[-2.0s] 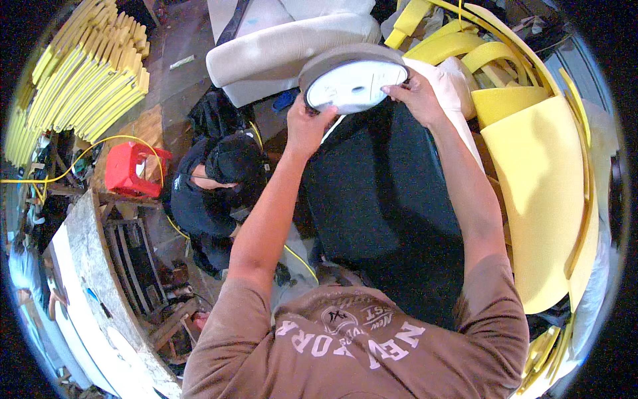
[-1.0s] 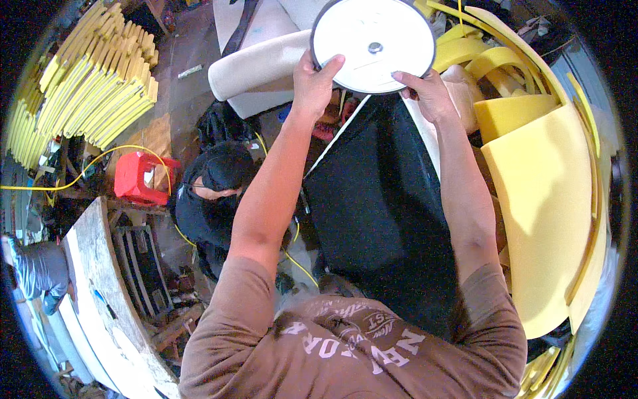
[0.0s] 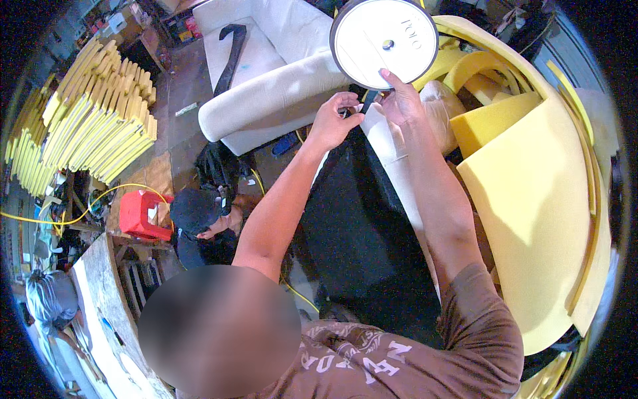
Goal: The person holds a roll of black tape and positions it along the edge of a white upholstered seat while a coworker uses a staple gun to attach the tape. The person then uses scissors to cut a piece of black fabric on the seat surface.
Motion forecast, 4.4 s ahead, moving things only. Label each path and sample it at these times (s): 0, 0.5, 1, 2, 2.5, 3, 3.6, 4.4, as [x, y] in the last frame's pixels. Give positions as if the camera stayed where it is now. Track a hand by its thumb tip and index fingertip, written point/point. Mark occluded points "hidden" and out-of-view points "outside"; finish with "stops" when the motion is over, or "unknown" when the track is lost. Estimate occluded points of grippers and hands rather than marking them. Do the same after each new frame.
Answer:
roll of black tape with white disc sides: [385, 43] [360, 37] [371, 38] [386, 35] [390, 29] [384, 28] [389, 31] [385, 33]
left hand: [361, 116]/[355, 98] [344, 124]/[334, 122] [345, 115]/[340, 111] [376, 110]/[362, 90] [397, 139]/[373, 109] [408, 181]/[410, 160] [403, 187]/[406, 162] [401, 186]/[405, 162]
right hand: [385, 73]/[382, 65] [360, 64]/[358, 54] [370, 63]/[353, 49] [401, 53]/[382, 42] [406, 49]/[387, 37] [401, 43]/[379, 33] [404, 48]/[389, 43] [400, 48]/[385, 46]

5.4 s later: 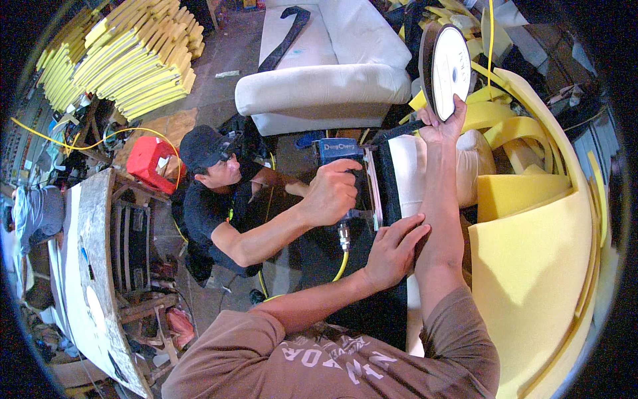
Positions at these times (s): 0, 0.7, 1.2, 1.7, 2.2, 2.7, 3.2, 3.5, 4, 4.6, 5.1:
roll of black tape with white disc sides: [448, 73] [448, 74] [447, 73] [413, 84] [463, 142] [442, 230] hidden hidden hidden hidden hidden
orange-handled scissors: hidden hidden hidden hidden hidden hidden outside outside outside [278, 390] outside
left hand: [413, 245]/[426, 225] [414, 248]/[426, 227] [416, 245]/[427, 224] [397, 192]/[363, 142] [455, 135]/[467, 109] [411, 245]/[433, 245] outside [384, 396]/outside outside outside outside
right hand: [457, 96]/[444, 83] [458, 98]/[445, 84] [458, 96]/[444, 83] [435, 100]/[422, 91] [474, 166]/[466, 162] [305, 386]/[316, 381] [208, 370]/[208, 371] [232, 384]/[230, 383] [261, 396]/[263, 395] [272, 389]/[276, 389] [262, 398]/[259, 398]

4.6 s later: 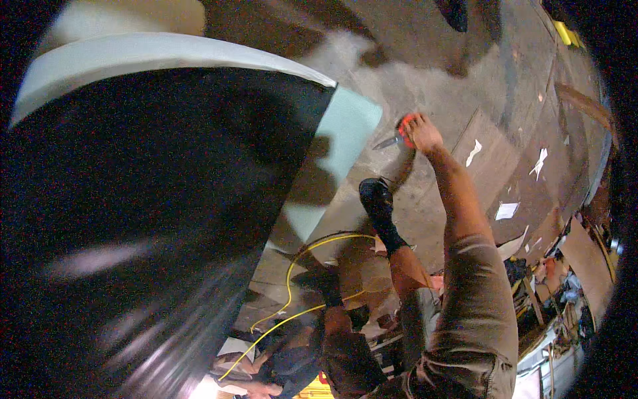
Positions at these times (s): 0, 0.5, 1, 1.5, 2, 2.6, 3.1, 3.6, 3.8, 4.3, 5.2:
orange-handled scissors: [401, 135] [385, 336] outside outside outside outside outside outside outside outside outside
right hand: [412, 136]/[409, 125] [375, 305]/[385, 304] [269, 398]/[267, 393] outside outside outside outside outside outside outside outside

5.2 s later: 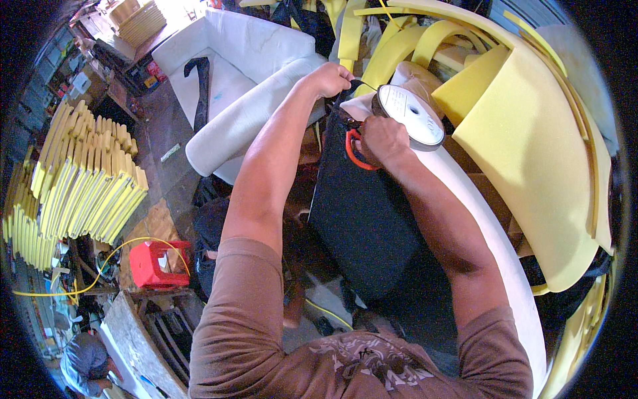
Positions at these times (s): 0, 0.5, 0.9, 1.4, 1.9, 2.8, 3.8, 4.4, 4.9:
roll of black tape with white disc sides: [411, 115] [411, 115] [405, 114] [405, 124] [379, 105] [435, 378] outside outside outside
orange-handled scissors: [356, 138] [402, 243] [410, 320] [418, 346] [384, 382] outside outside outside outside
left hand: [349, 86]/[350, 83] [350, 102]/[345, 96] [390, 109]/[372, 93] [383, 115]/[373, 107] [358, 100]/[352, 99] [422, 381]/[430, 367] outside outside outside
right hand: [358, 144]/[374, 134] [388, 260]/[409, 251] [396, 326]/[408, 325] [401, 342]/[402, 347] [375, 372]/[372, 375] outside outside outside outside

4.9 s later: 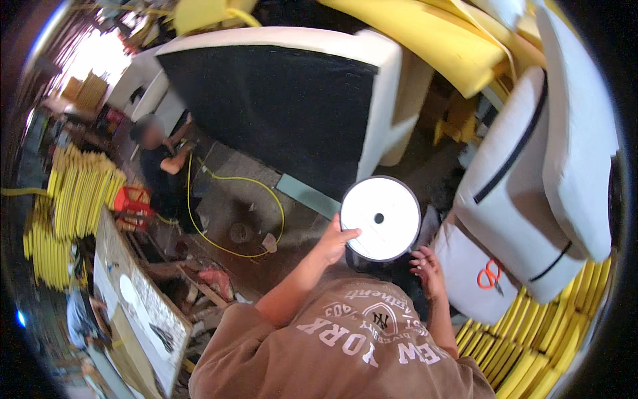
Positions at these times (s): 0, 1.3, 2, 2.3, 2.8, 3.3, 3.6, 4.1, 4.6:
roll of black tape with white disc sides: [380, 218] [268, 216] [277, 221] [282, 236] [277, 249] [323, 240] [317, 225] [288, 244] [268, 257]
left hand: [360, 230]/[353, 210] [260, 245]/[253, 233] [269, 249]/[262, 230] [272, 258]/[270, 244] [256, 277]/[249, 259] [227, 265]/[218, 248] [224, 251]/[206, 240] [280, 255]/[268, 241] [267, 272]/[255, 261]
right hand: [425, 260]/[423, 248] [288, 217]/[291, 200] [300, 231]/[298, 207] [306, 243]/[299, 219] [300, 251]/[292, 228] [337, 235]/[320, 217] [325, 220]/[312, 203] [294, 224]/[287, 217] [287, 174]/[284, 173]

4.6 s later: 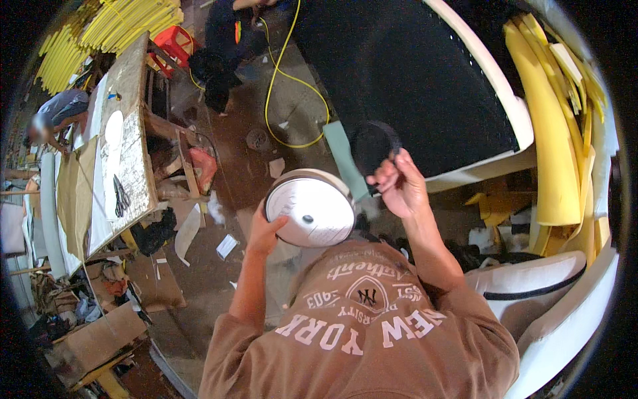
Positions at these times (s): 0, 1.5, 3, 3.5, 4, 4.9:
roll of black tape with white disc sides: [309, 211] [359, 156] [232, 71] outside [322, 78] [386, 208]
left hand: [290, 219]/[281, 197] [297, 173]/[298, 162] [210, 106]/[210, 84] [209, 30]/[189, 16] unknown
right hand: [400, 159]/[398, 155] [397, 182]/[401, 152] [399, 176]/[374, 181] [393, 119]/[395, 90] unknown

